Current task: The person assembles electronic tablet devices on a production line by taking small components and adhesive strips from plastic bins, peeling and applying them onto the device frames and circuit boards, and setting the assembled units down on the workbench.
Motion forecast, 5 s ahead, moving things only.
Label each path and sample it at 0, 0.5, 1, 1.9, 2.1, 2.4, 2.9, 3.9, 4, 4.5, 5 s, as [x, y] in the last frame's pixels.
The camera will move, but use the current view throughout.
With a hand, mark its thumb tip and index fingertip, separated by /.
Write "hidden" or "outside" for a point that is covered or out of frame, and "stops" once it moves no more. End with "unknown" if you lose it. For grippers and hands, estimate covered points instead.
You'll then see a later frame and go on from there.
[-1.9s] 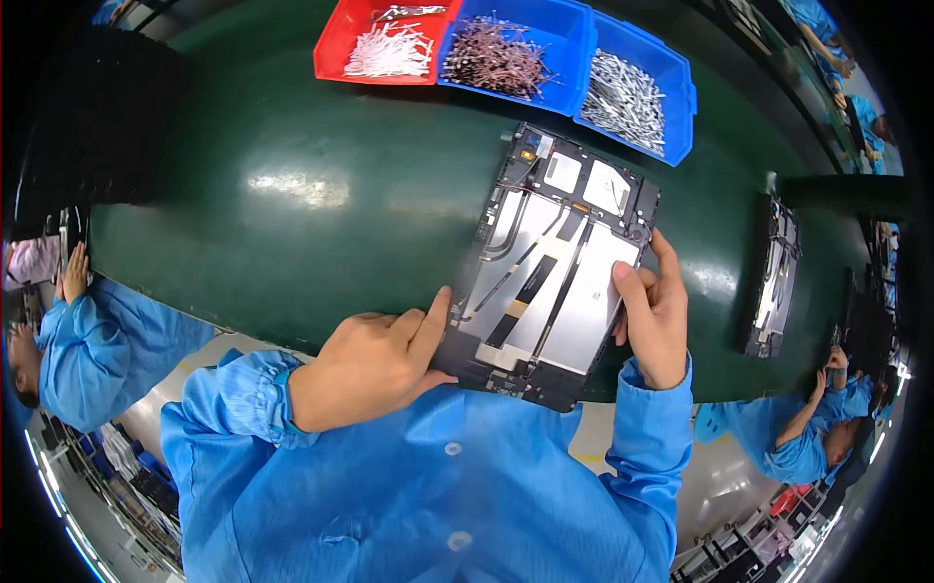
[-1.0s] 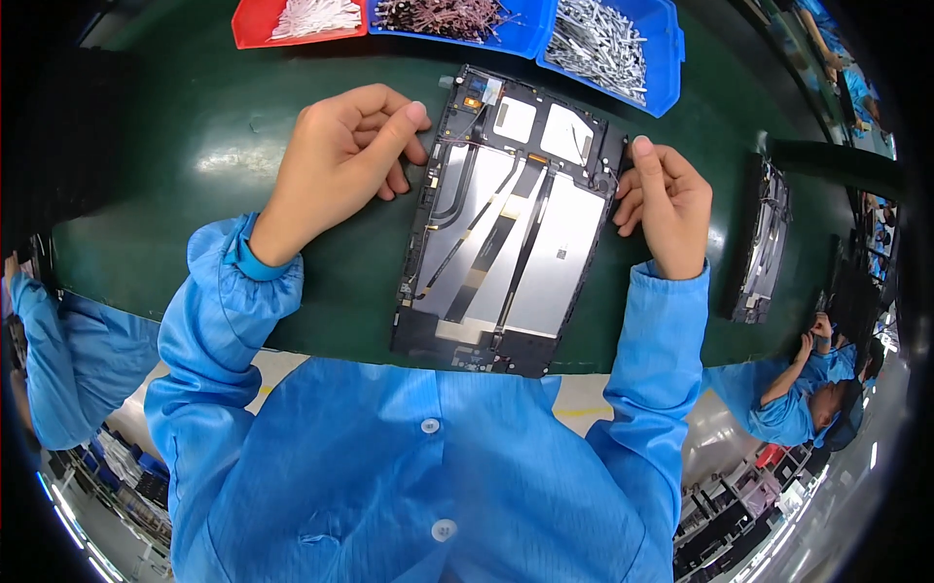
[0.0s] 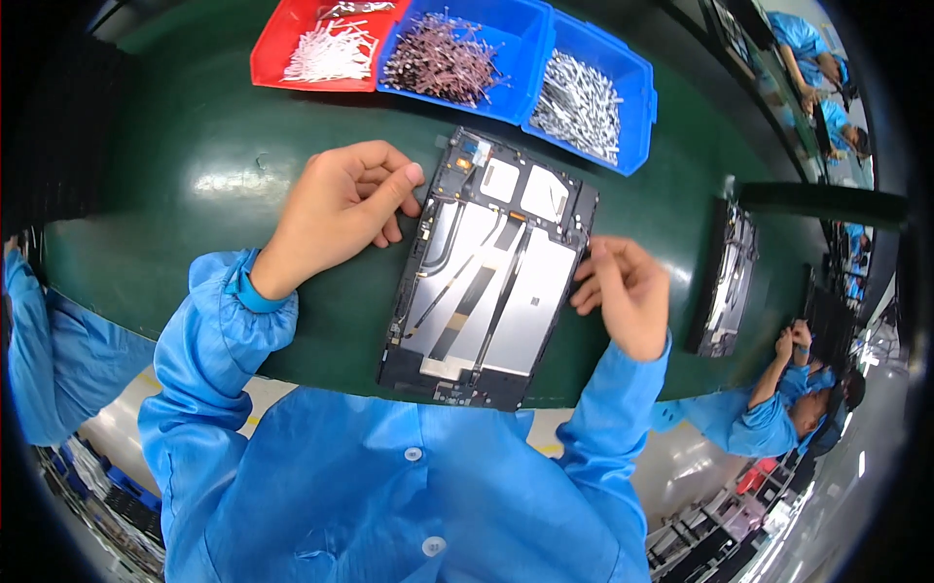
open black tablet assembly: [487, 271] [492, 280] [523, 300] [737, 286] [734, 286] [733, 284] [733, 285] [739, 272] [739, 271] [739, 276] [757, 295]
right hand: [595, 247]/[585, 251] [582, 291]/[574, 274] [580, 330]/[610, 273] [759, 292]/[757, 270] [756, 290]/[754, 267] [755, 286]/[753, 263] [761, 296]/[769, 284] unknown

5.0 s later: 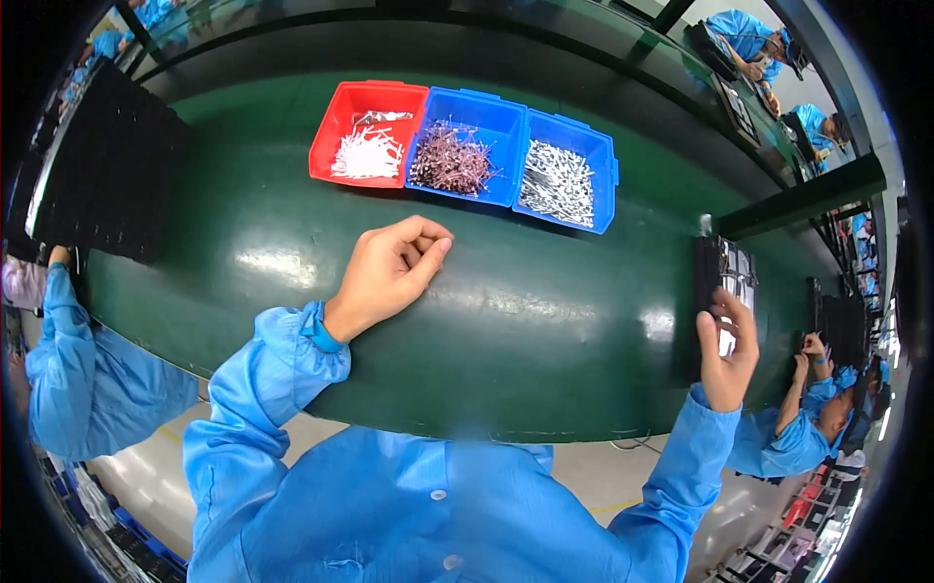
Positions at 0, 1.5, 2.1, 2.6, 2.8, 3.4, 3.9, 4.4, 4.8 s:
thin pinkish adhesive strip: hidden hidden [473, 269] [480, 295] [482, 299] [479, 297] [483, 297] [483, 291] [476, 293]
left hand: [447, 247]/[443, 243] [406, 152]/[401, 149] [457, 267]/[461, 260] [471, 300]/[474, 288] [471, 305]/[475, 290] [470, 304]/[472, 286] [470, 299]/[479, 288] [471, 295]/[480, 284] [467, 297]/[469, 291]
right hand: [707, 314]/[730, 289] [651, 216]/[632, 235] [611, 251]/[603, 256] [485, 306]/[490, 293] [484, 307]/[492, 299] [482, 308]/[491, 302] [484, 304]/[495, 299] [483, 306]/[495, 294] [479, 304]/[488, 298]

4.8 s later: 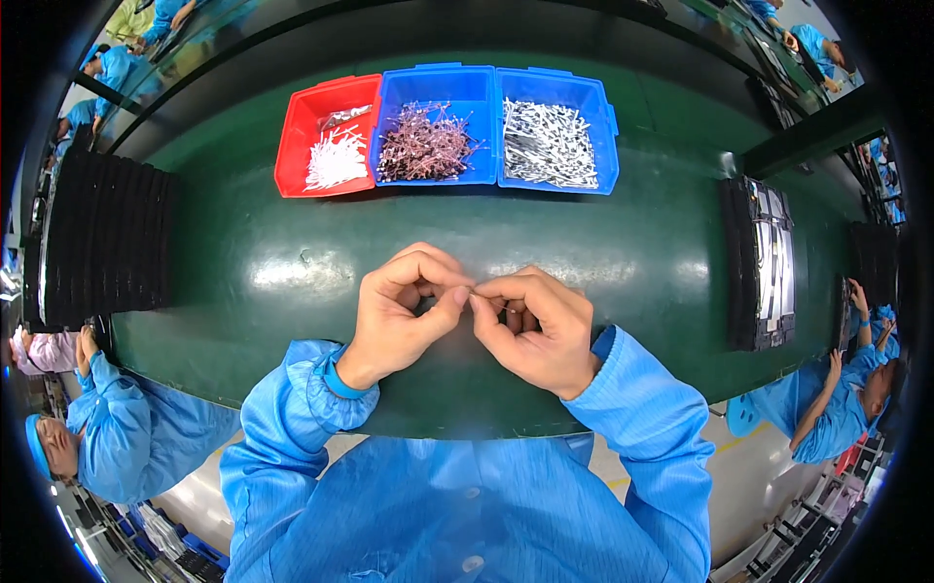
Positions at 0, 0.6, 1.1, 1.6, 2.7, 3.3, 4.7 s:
open black tablet assembly: hidden hidden hidden [764, 97] [764, 97] [747, 97] [654, 302]
thin pinkish adhesive strip: [471, 289] [478, 282] [479, 287] [475, 269] [511, 254] [510, 255] [528, 297]
left hand: [463, 294]/[464, 288] [465, 288]/[480, 272] [467, 291]/[470, 277] [452, 269]/[454, 259] [480, 249]/[478, 247] [489, 255]/[486, 249] [497, 288]/[500, 283]
right hand: [477, 300]/[484, 293] [487, 293]/[491, 284] [484, 297]/[489, 291] [501, 281]/[510, 280] [688, 134]/[675, 139] [724, 107]/[754, 135] [655, 380]/[592, 392]

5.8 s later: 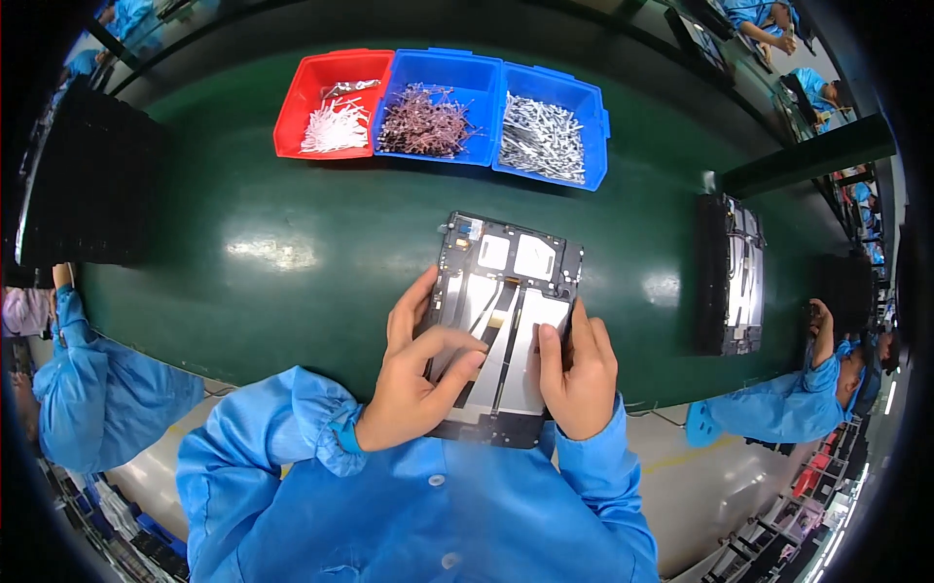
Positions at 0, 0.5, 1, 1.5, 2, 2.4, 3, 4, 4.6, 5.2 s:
thin pinkish adhesive strip: [496, 354] [464, 332] [436, 319] [429, 274] [426, 277] [426, 277] [426, 278] hidden hidden hidden
left hand: [477, 359]/[481, 348] [425, 327]/[427, 313] [416, 321]/[419, 307] [412, 275]/[412, 266] [414, 276]/[409, 275] [415, 275]/[410, 277] [413, 279]/[406, 277] [432, 278]/[422, 267] [431, 253]/[416, 254] [436, 242]/[437, 244]
right hand: [553, 331]/[575, 295] [470, 347]/[475, 312] [455, 334]/[453, 321] [450, 288]/[450, 279] [453, 291]/[449, 284] [450, 292]/[447, 284] [446, 293]/[447, 285] [463, 285]/[471, 280] [529, 159]/[527, 150] [518, 199]/[519, 188]

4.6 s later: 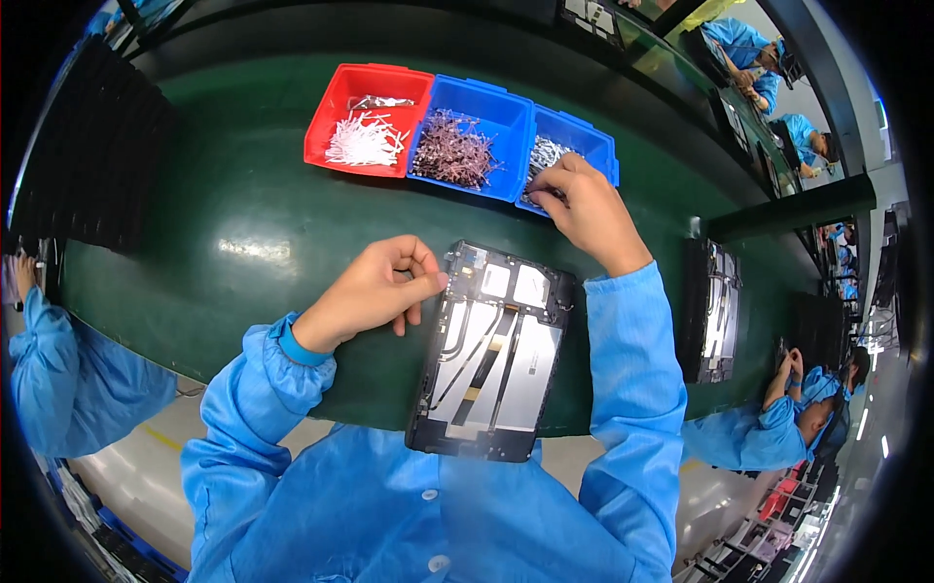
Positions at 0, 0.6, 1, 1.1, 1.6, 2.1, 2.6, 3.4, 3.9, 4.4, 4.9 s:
open black tablet assembly: [492, 351] [492, 351] [492, 351] [492, 351] [492, 351] [492, 351] [486, 354] [424, 255] [433, 258] [437, 258] [441, 263]
small silver-white strip component: hidden [520, 219] [474, 277] [470, 283] [514, 267] [546, 281] [532, 361] [583, 384] [513, 380] [507, 383] [508, 387]
left hand: [448, 278]/[432, 277] [459, 269]/[455, 270] [458, 273]/[461, 276] [456, 277]/[460, 281] [384, 198]/[392, 204] [392, 230]/[398, 221] [446, 358]/[440, 317] [431, 327]/[435, 302] [431, 317]/[428, 256] stops
right hand: [541, 197]/[539, 188] [535, 236]/[536, 226] [489, 288]/[486, 272] [485, 296]/[484, 283] [517, 280]/[521, 270] [553, 278]/[553, 279] [528, 365]/[537, 363] [593, 381]/[593, 368] [519, 380]/[528, 373] [511, 384]/[523, 375] [520, 387]/[527, 385]

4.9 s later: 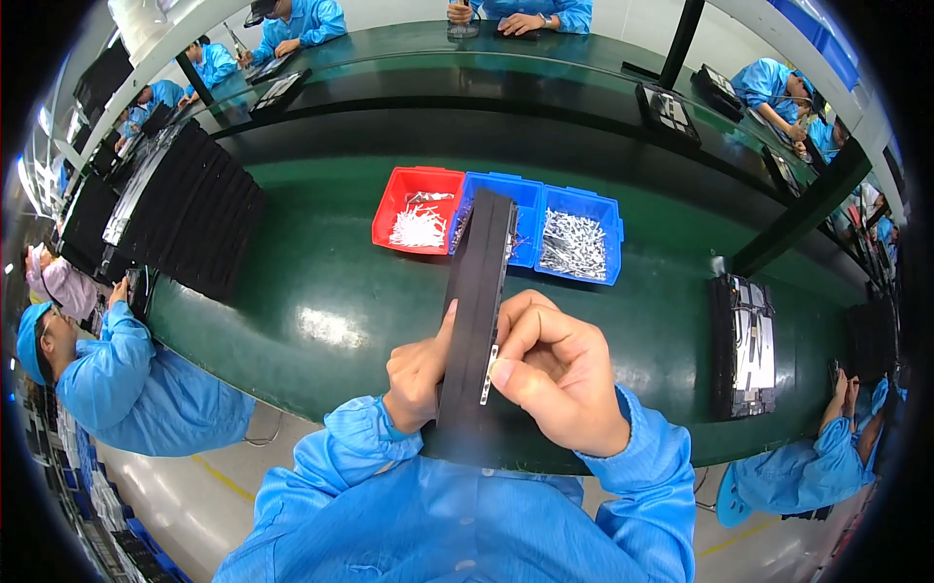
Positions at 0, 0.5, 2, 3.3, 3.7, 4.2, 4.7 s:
open black tablet assembly: [476, 318] [479, 318] [490, 317] [497, 322] [452, 319] [512, 386] [487, 401]
small silver-white strip component: [489, 375] [491, 377] [509, 383] [518, 387] hidden hidden hidden
left hand: [470, 356]/[459, 308] [475, 359]/[462, 307] [480, 367]/[469, 310] [472, 374]/[471, 315] [451, 375]/[448, 348] [476, 347]/[473, 325] [480, 341]/[498, 329]
right hand: [497, 375]/[504, 375] [496, 376]/[506, 377] [511, 366]/[517, 324] [506, 421]/[522, 326] [612, 329]/[602, 290] [538, 408]/[531, 400] [496, 432]/[469, 431]

